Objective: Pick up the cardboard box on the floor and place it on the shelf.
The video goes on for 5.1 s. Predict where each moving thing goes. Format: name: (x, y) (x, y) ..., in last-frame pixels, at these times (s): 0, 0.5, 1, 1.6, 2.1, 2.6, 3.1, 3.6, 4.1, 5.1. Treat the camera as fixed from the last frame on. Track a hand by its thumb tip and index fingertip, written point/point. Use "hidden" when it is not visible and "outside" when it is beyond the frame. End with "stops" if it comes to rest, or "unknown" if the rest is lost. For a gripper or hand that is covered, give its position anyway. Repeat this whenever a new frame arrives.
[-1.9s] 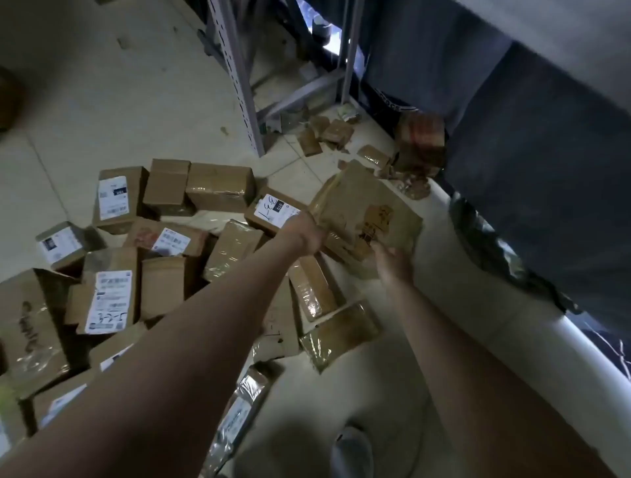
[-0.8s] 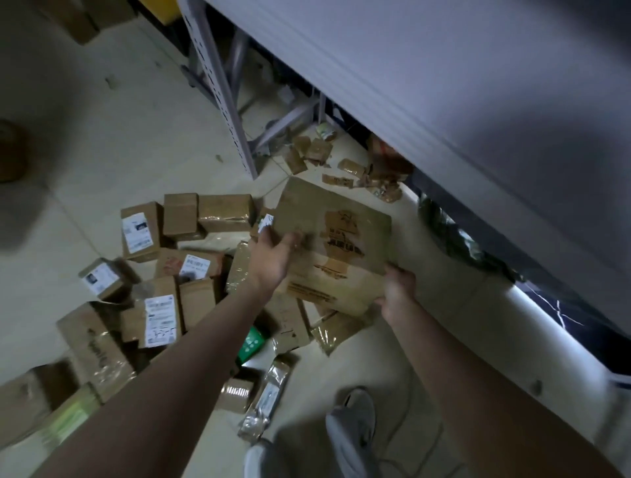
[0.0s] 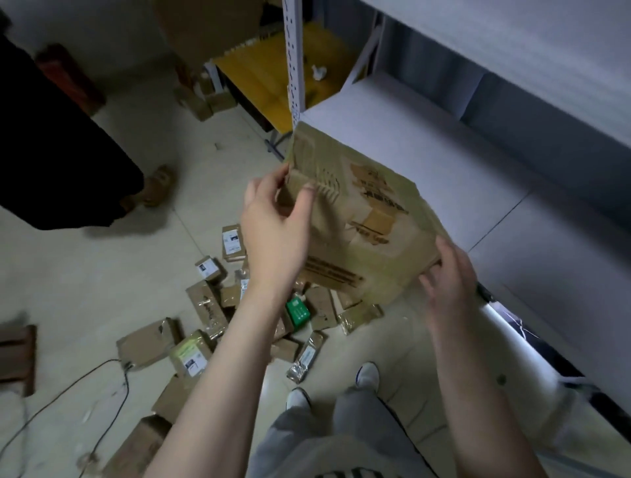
large taped cardboard box with printed logo: (361, 217) (433, 168) outside outside outside outside outside outside outside outside
left hand: (309, 179)/(294, 161) (311, 107)/(272, 10) unknown
right hand: (435, 239)/(435, 235) (606, 150)/(578, 123) unknown

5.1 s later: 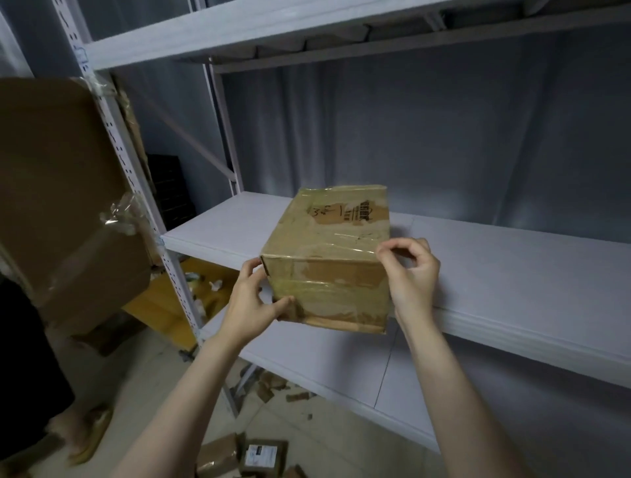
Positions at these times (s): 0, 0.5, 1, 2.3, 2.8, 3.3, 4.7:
large taped cardboard box with printed logo: (331, 256) (319, 262) (305, 271) outside outside outside outside
left hand: (294, 296)/(284, 272) (260, 319)/(277, 297) (271, 248)/(262, 253) outside outside outside outside/(109, 1)
right hand: (373, 248)/(381, 246) (362, 288)/(376, 256) (352, 258)/(355, 251) outside outside outside outside

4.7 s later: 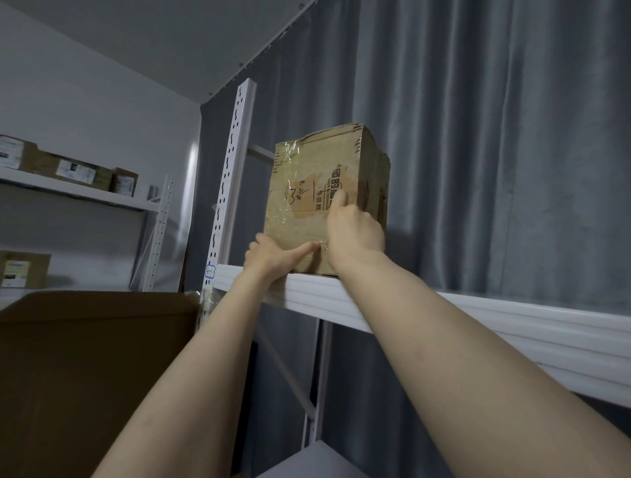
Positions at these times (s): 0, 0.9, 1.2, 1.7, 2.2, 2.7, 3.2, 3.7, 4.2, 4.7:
large taped cardboard box with printed logo: (325, 199) (323, 202) (324, 201) (324, 200) (311, 205) hidden hidden hidden hidden hidden
left hand: (317, 241)/(259, 237) (314, 252)/(260, 235) (317, 252)/(259, 233) (295, 245)/(282, 252) (241, 287)/(239, 296) outside outside unknown
right hand: (345, 223)/(346, 198) (330, 251)/(329, 237) (329, 252)/(326, 237) (317, 245)/(323, 232) (246, 278)/(243, 281) outside outside unknown

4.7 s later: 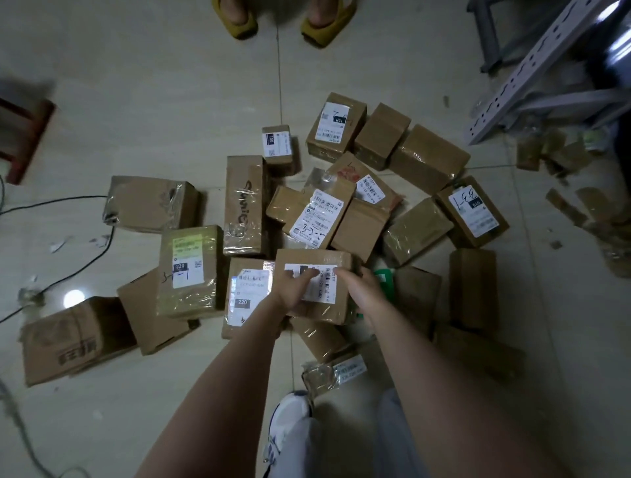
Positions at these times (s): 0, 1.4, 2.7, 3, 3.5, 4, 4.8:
left hand: (321, 265)/(309, 271) (407, 64)/(320, 141) unknown
right hand: (332, 269)/(339, 266) (509, 237)/(508, 237) unknown

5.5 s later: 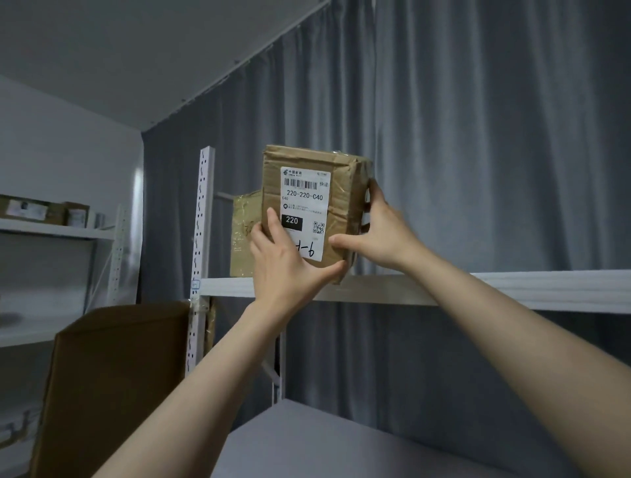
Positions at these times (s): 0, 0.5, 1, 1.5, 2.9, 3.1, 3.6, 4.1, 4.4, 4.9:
cardboard box with label marked 3-1-6: (314, 212) (330, 227) (314, 240) (311, 241) (312, 241) (314, 241) (312, 243) (312, 243) hidden hidden
left hand: (347, 262)/(265, 210) (358, 255)/(295, 226) (337, 259)/(286, 244) (335, 268)/(297, 255) (335, 267)/(304, 255) (334, 262)/(298, 254) (278, 264)/(258, 263) (223, 384)/(201, 382) outside outside
right hand: (324, 240)/(357, 185) (345, 239)/(370, 213) (334, 251)/(344, 205) (324, 262)/(321, 250) (323, 265)/(328, 246) (323, 258)/(329, 239) (301, 255)/(302, 254) (224, 392)/(233, 392) outside outside

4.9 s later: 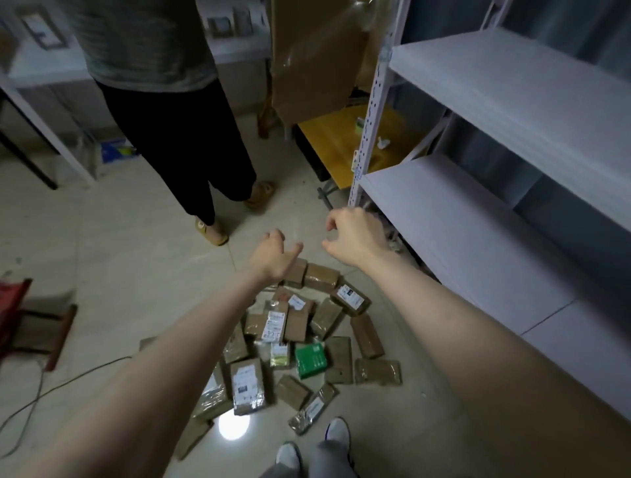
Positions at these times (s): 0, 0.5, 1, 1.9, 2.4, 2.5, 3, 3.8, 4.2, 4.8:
narrow cardboard box with label marked 3-2-5: (274, 322) (274, 322) (274, 322) (275, 318) (278, 308) (285, 298) (316, 262) (411, 278) (417, 246) (443, 171)
left hand: (300, 239)/(281, 237) (273, 295)/(258, 311) (244, 330)/(234, 342) (286, 337)/(258, 324) (293, 323)/(262, 314) (300, 314)/(268, 304) (332, 294)/(285, 264) (414, 347)/(360, 267) (414, 323)/(356, 230) (433, 247)/(379, 149)
right hand: (321, 237)/(327, 226) (305, 304)/(309, 296) (279, 321)/(285, 319) (296, 313)/(293, 321) (307, 306)/(305, 312) (304, 300)/(304, 303) (323, 281)/(325, 271) (409, 318)/(423, 298) (418, 289)/(423, 271) (442, 207)/(463, 197)

